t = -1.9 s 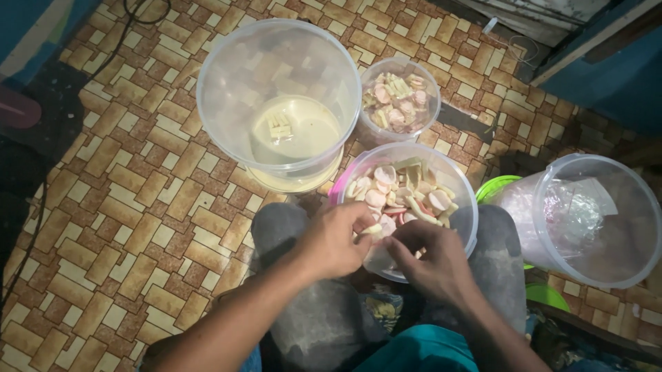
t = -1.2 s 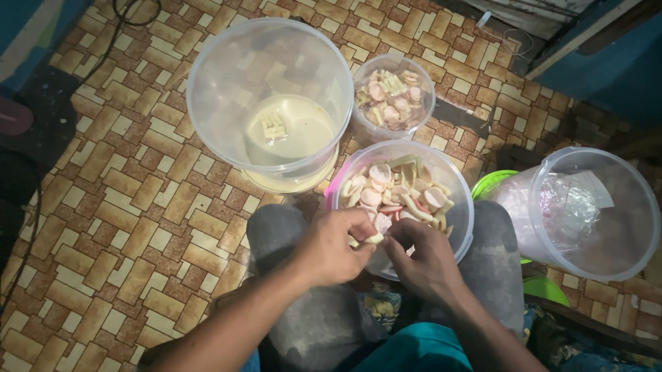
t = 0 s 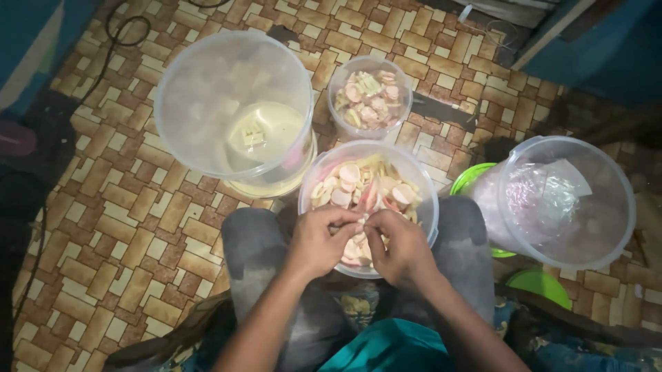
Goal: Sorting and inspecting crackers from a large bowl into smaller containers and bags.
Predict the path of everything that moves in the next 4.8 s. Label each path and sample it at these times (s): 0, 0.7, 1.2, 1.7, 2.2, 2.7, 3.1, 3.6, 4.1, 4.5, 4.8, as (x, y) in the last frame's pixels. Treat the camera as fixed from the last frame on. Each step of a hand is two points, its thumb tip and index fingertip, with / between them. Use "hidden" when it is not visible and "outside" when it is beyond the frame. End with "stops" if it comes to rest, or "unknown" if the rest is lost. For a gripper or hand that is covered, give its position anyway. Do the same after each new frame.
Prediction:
small clear bag of crackers: (360, 238) (360, 233) (367, 235) (368, 233) (372, 234) (375, 236) (372, 237) (373, 236) (370, 226) (372, 219) (367, 215)
left hand: (358, 231)/(361, 219) (358, 220)/(359, 215) (359, 216)/(362, 221) (364, 219)/(365, 222) (364, 217)/(364, 221) (368, 226)/(368, 216) (361, 218)/(374, 219) (359, 217)/(374, 217) (362, 212)/(374, 214) (370, 203)/(377, 203) (360, 219)/(361, 197)
right hand: (366, 230)/(364, 227) (366, 226)/(368, 224) (363, 230)/(366, 220) (370, 226)/(373, 218) (367, 224)/(369, 218) (376, 213)/(382, 209) (372, 219)/(376, 211) (378, 225)/(381, 217) (379, 222)/(381, 218) (383, 221)/(392, 213) (392, 201)/(401, 202)

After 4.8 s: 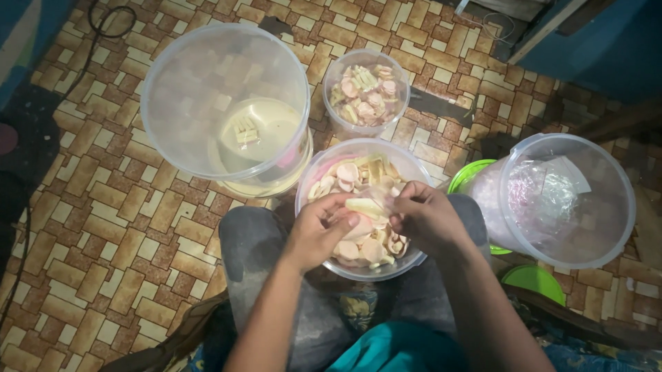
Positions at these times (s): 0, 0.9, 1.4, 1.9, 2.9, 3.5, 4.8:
small clear bag of crackers: (364, 217) (360, 225) (360, 231) (371, 233) (375, 227) (379, 221) (369, 220)
left hand: (357, 222)/(357, 199) (352, 215)/(353, 207) (351, 224)/(349, 214) (372, 233)/(374, 223) (365, 229)/(356, 227) (379, 231)/(359, 232) (347, 240)/(337, 211)
right hand: (390, 202)/(398, 203) (386, 224)/(384, 221) (389, 226)/(389, 217) (380, 224)/(385, 211) (395, 218)/(415, 224) (400, 231)/(394, 207) (409, 188)/(388, 171)

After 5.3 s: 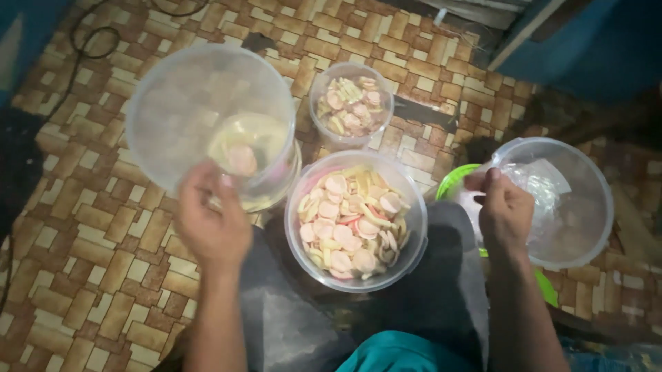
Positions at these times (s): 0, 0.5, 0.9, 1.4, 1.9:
empty clear plastic bag: hidden hidden (528, 194) (530, 184) (512, 203)
left hand: (233, 180)/(216, 163) (367, 194)/(373, 170) (366, 191)/(372, 173) (383, 198)/(392, 178) (488, 210)/(487, 206)
right hand: (493, 173)/(472, 179) (497, 196)/(507, 180) (494, 191)/(491, 184) (555, 184)/(543, 180) (534, 217)/(524, 203)

